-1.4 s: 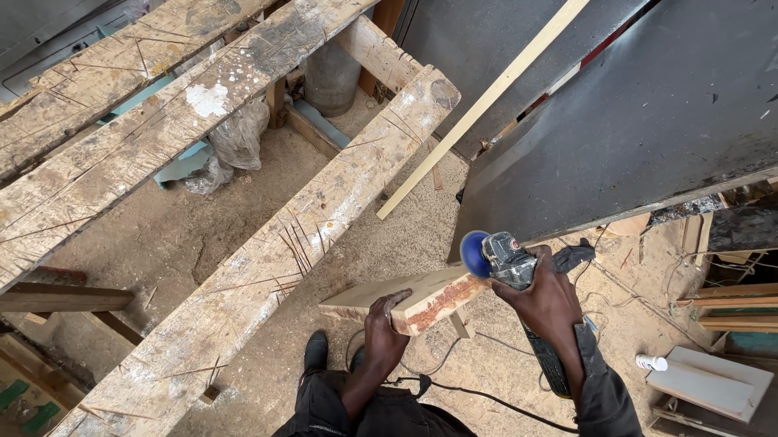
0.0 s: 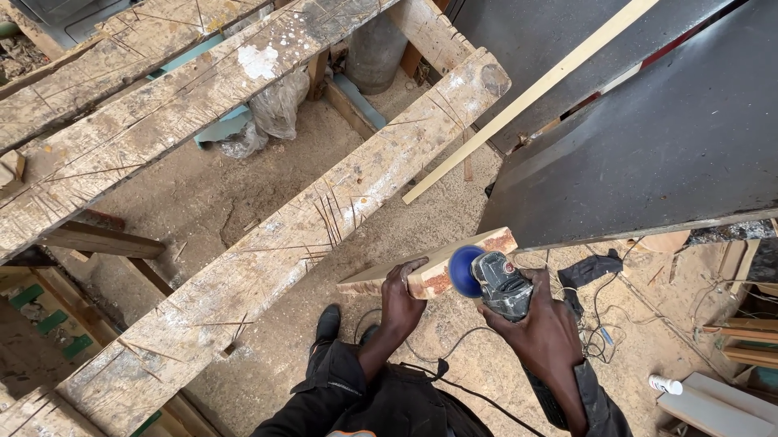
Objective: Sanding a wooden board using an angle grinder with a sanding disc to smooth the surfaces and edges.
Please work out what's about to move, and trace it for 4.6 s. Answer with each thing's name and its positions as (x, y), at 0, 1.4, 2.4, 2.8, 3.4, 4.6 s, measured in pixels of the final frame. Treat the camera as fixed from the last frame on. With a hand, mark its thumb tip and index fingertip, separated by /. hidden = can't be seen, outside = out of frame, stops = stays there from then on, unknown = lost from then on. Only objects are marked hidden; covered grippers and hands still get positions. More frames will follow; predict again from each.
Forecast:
angle grinder with blue sanding disc: (507, 293) (483, 301) (480, 295) (482, 291) (490, 292) (527, 280)
wooden board with reddish stained end: (435, 273) (426, 273) (425, 270) (423, 275) (428, 275) (447, 261)
right hand: (483, 309)/(526, 272) (461, 323)/(505, 284) (459, 317)/(499, 276) (461, 311)/(503, 273) (467, 312)/(509, 275) (501, 294)/(543, 274)

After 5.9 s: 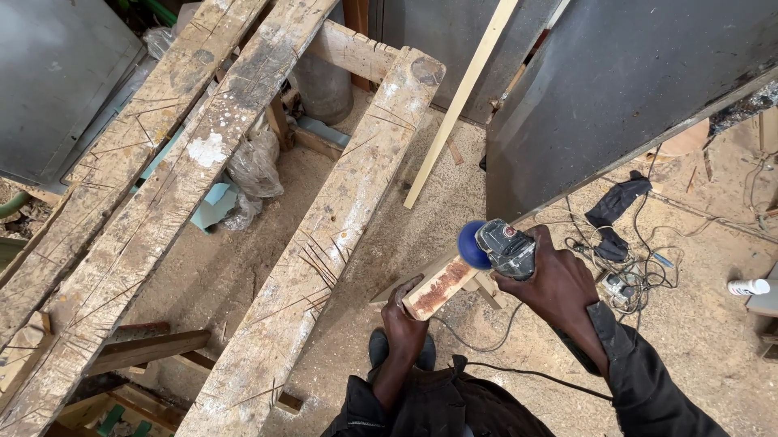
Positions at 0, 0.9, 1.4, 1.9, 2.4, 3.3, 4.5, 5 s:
angle grinder with blue sanding disc: (513, 255) (547, 231) (533, 241) (529, 249) (526, 255) (521, 257) (526, 257) (470, 292)
wooden board with reddish stained end: (440, 280) (446, 271) (443, 273) (442, 276) (440, 279) (439, 282) (436, 279) (421, 294)
right hand: (495, 277)/(538, 227) (522, 250)/(577, 214) (510, 260)/(562, 217) (508, 269)/(555, 226) (501, 276)/(554, 235) (500, 278)/(549, 234) (506, 282)/(550, 233) (457, 320)/(484, 268)

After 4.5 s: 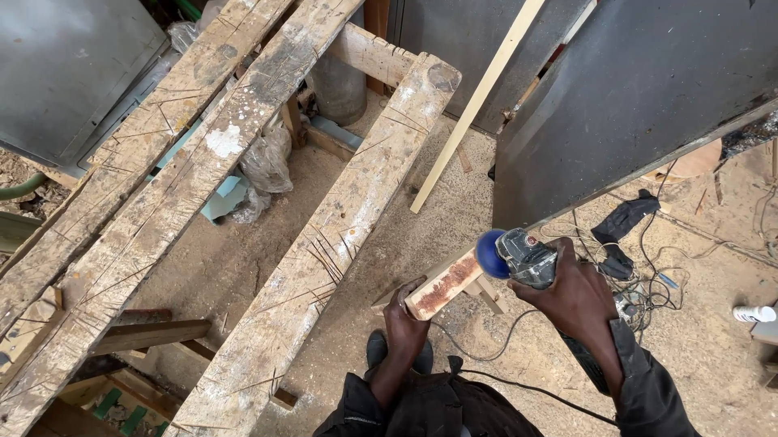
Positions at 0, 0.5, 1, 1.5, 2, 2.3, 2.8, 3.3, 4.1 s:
angle grinder with blue sanding disc: (532, 263) (475, 294) (468, 300) (488, 290) (498, 289) (514, 276) (506, 298) (493, 303) (544, 294)
wooden board with reddish stained end: (441, 280) (425, 295) (418, 297) (427, 296) (432, 271) (434, 290) (441, 289) (433, 283) (448, 275)
right hand: (511, 286)/(558, 241) (461, 320)/(491, 272) (454, 325)/(488, 272) (467, 314)/(511, 269) (474, 313)/(511, 273) (491, 299)/(536, 264) (485, 318)/(528, 283) (475, 326)/(512, 287) (516, 313)/(565, 285)

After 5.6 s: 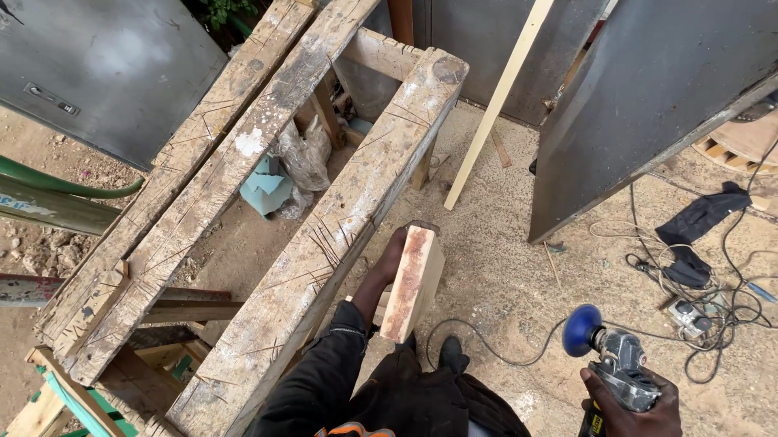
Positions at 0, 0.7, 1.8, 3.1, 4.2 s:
angle grinder with blue sanding disc: (625, 374) (643, 382) (639, 430) outside (653, 394)
wooden board with reddish stained end: (413, 283) (484, 278) (490, 347) (503, 344) (505, 295)
left hand: (424, 236)/(434, 232) (465, 300)/(488, 256) (462, 385)/(486, 374) (512, 367)/(493, 379) (491, 269)/(460, 285)
right hand: (587, 367)/(633, 372) (605, 375)/(655, 383) (611, 417)/(652, 430) (600, 429)/outside (609, 389)/(668, 387)

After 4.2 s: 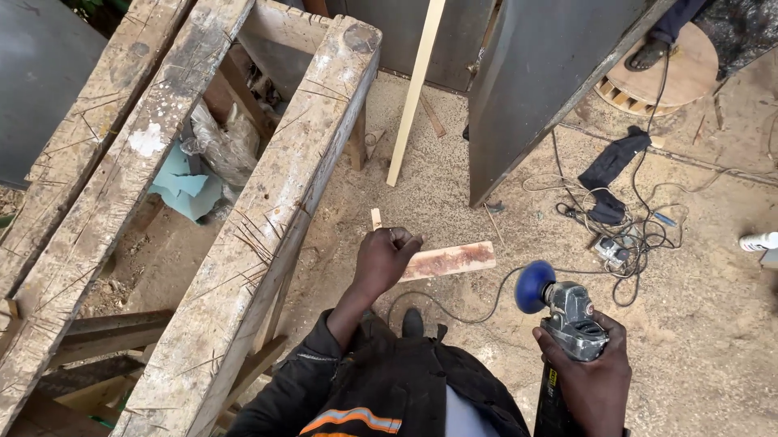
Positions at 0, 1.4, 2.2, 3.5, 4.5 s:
angle grinder with blue sanding disc: (575, 329) (481, 290) (437, 283) (453, 275) (442, 286)
wooden board with reddish stained end: (438, 262) (416, 241) (418, 251) (427, 248) (432, 246)
left hand: (422, 239)/(393, 260) (398, 279)/(404, 240) (389, 283)/(411, 252) (384, 278)/(411, 247) (391, 281)/(417, 247)
right hand: (538, 333)/(588, 320) (443, 297)/(490, 280) (405, 295)/(461, 270) (419, 287)/(473, 266) (413, 298)/(466, 275)

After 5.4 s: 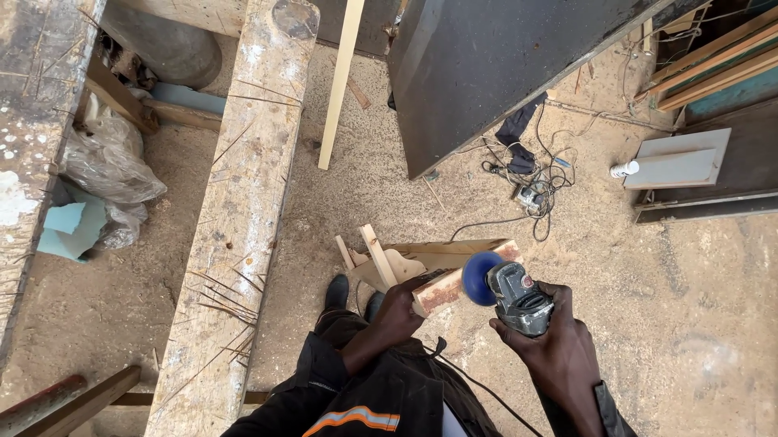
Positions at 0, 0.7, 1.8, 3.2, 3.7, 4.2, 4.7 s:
angle grinder with blue sanding disc: (524, 306) (525, 307) (526, 309) (562, 287) (545, 284) (549, 290) (566, 285)
left hand: (413, 310)/(433, 274) (415, 307)/(429, 271) (421, 305)/(429, 272) (427, 301)/(425, 273) (442, 308)/(445, 281) (427, 312)/(438, 276) (413, 319)/(431, 278)
right hand: (493, 328)/(538, 293) (497, 327)/(540, 294) (499, 332)/(541, 294) (533, 307)/(578, 273) (519, 306)/(562, 273) (525, 310)/(568, 280) (537, 305)/(581, 276)

